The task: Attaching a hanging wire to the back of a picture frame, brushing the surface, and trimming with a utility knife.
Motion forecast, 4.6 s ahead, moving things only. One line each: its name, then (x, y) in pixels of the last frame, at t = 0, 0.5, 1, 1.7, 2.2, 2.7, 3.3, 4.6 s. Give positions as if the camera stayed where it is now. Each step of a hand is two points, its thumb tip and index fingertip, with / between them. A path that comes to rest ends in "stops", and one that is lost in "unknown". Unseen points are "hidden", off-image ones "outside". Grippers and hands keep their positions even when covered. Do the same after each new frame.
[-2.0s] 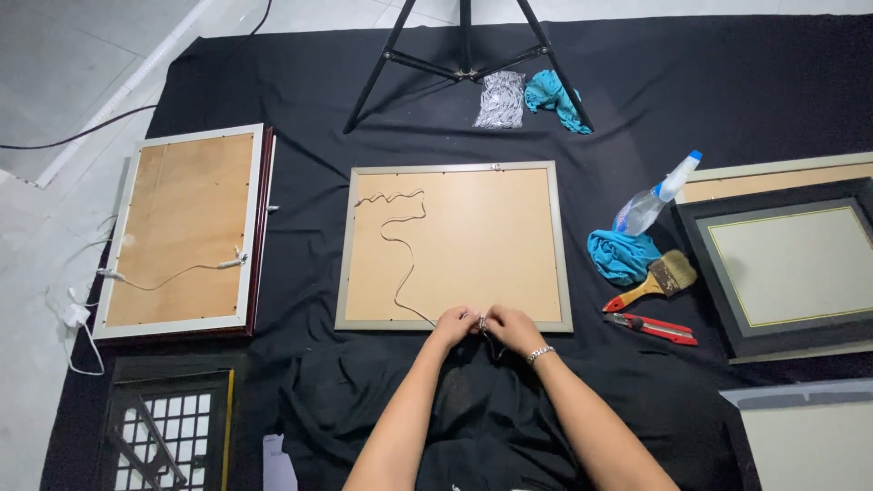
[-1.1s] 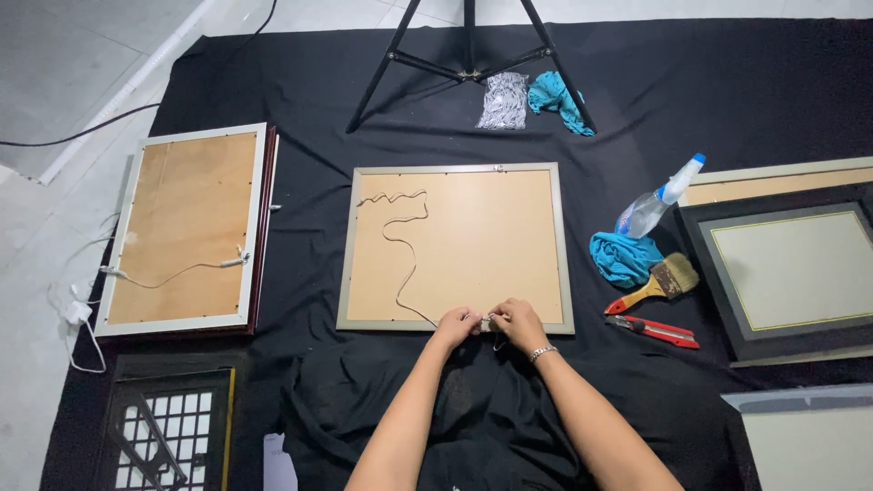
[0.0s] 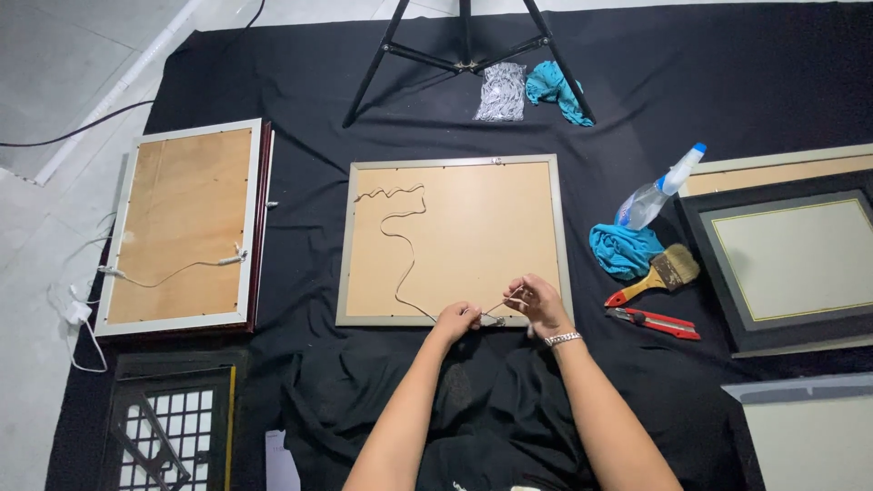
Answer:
right hand: (524, 275)/(517, 284) (488, 319)/(491, 307) (486, 325)/(485, 305) (507, 286)/(503, 292) (489, 315)/(496, 317) (484, 311)/(490, 306) (492, 304)/(490, 309) (483, 314)/(489, 313)

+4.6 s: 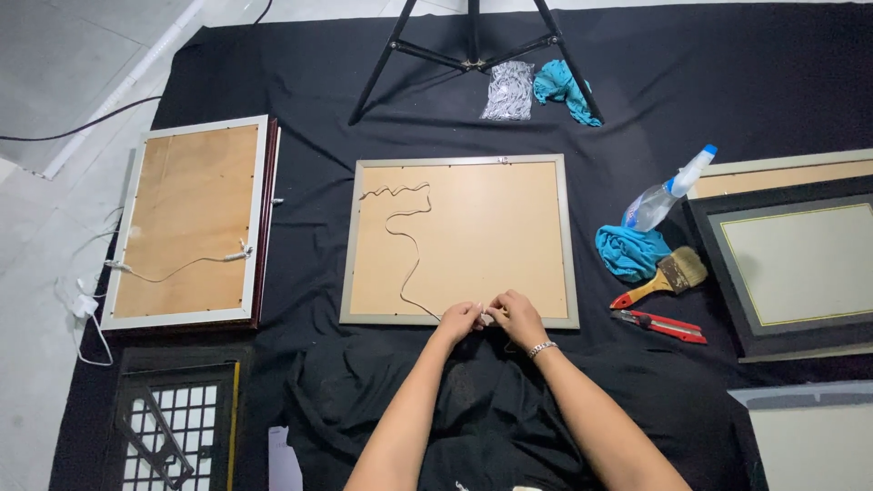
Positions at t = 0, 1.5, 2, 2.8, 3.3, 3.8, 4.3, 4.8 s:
right hand: (488, 311)/(494, 311) (536, 269)/(534, 282) (487, 321)/(485, 310) (492, 305)/(492, 308) (532, 270)/(527, 283) (489, 321)/(485, 311) (481, 326)/(486, 306) (512, 282)/(509, 283)

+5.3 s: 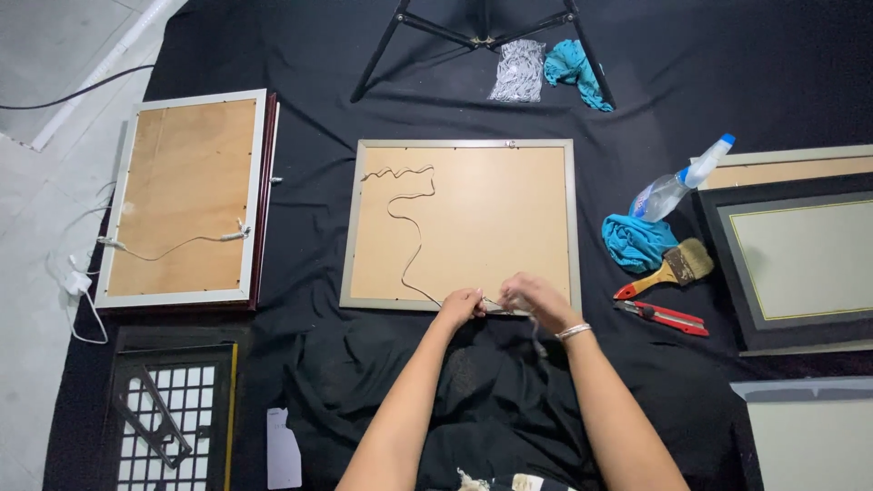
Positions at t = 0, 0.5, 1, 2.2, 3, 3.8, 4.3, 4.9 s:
right hand: (507, 283)/(500, 286) (488, 305)/(487, 298) (488, 303)/(491, 301) (568, 254)/(557, 260) (493, 305)/(497, 301) (526, 271)/(520, 271) (550, 260)/(551, 260) (490, 303)/(488, 299)

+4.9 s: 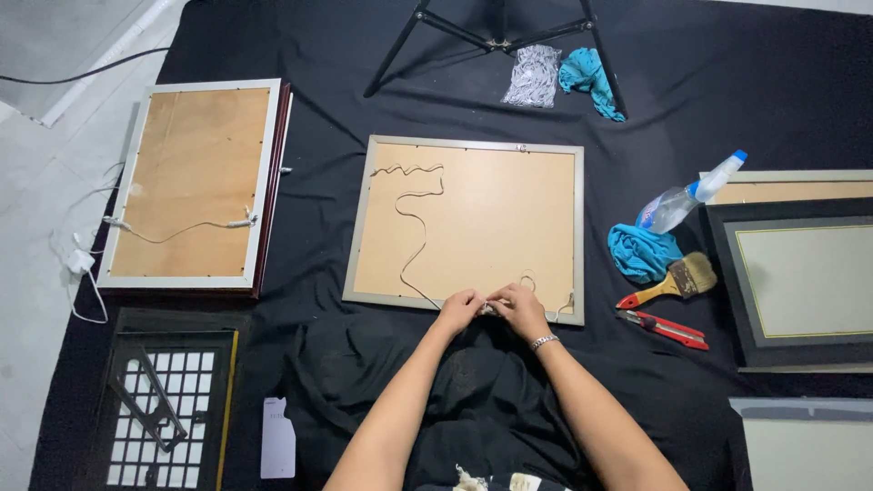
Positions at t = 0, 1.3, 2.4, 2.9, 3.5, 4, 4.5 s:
right hand: (492, 304)/(490, 300) (529, 271)/(521, 274) (485, 304)/(482, 293) (489, 302)/(487, 297) (489, 296)/(500, 306) (577, 250)/(564, 248) (607, 250)/(591, 264)

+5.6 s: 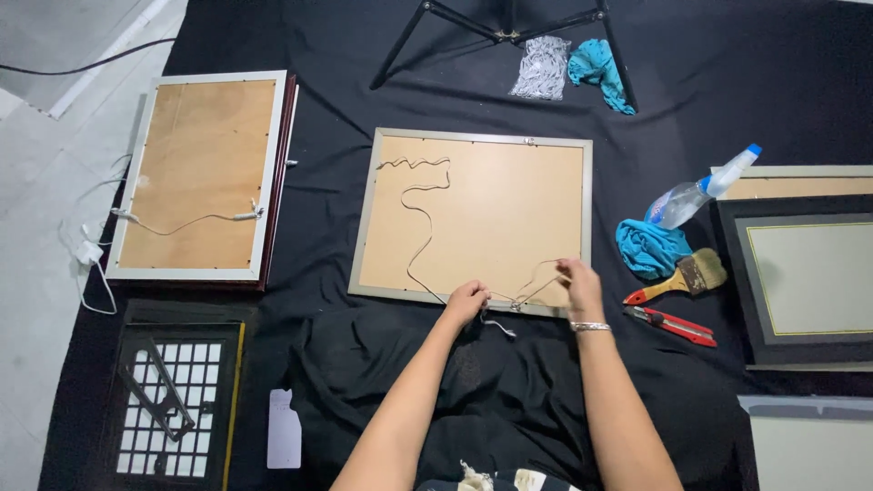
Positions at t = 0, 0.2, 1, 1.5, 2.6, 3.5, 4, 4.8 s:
thin white hanging wire: (409, 274) (410, 274) (419, 277) (427, 252) (474, 269) (554, 283) (630, 219) (619, 229)
left hand: (491, 294)/(492, 297) (491, 293)/(492, 296) (489, 272)/(492, 277) (454, 235)/(461, 234) (487, 285)/(479, 253) (522, 281)/(522, 267) (449, 279)/(448, 277) (448, 295)/(438, 277)
right hand: (567, 259)/(559, 263) (628, 243)/(615, 255) (536, 292)/(537, 281) (483, 299)/(492, 252) (487, 256)/(481, 259) (547, 264)/(536, 273) (651, 218)/(660, 211) (638, 285)/(659, 286)

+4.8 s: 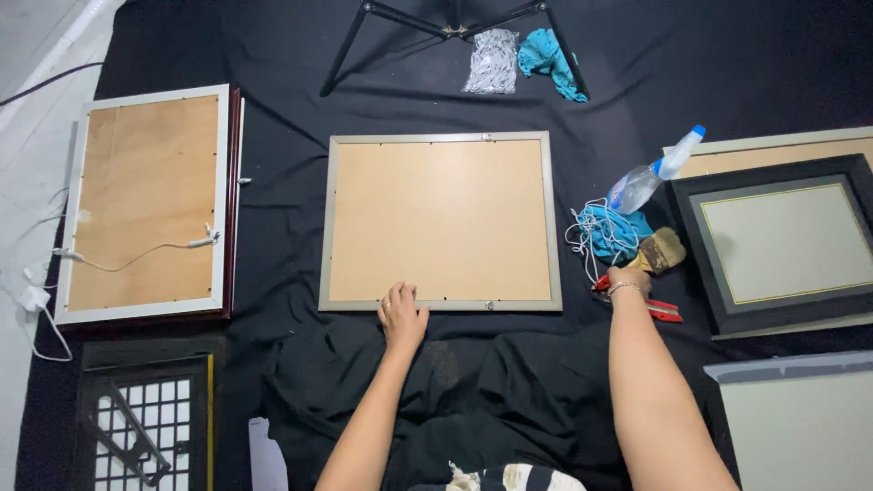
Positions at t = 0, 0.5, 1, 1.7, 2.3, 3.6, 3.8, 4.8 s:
paintbrush with red-tipped handle: (647, 258) (642, 257) (700, 233) (509, 304) (317, 296) (527, 218) (519, 178) (436, 112)
left hand: (426, 309)/(414, 291) (424, 301)/(412, 288) (410, 293)/(399, 280) (359, 286)/(359, 283) (328, 284)/(328, 283) (362, 294)/(329, 286) (364, 294)/(328, 286) (378, 291)/(328, 285)
right hand: (610, 274)/(629, 273) (612, 262)/(625, 270) (719, 240)/(730, 241) (538, 275)/(546, 280) (345, 288)/(353, 283) (563, 202)/(570, 205) (560, 170)/(565, 171) (503, 128)/(509, 130)

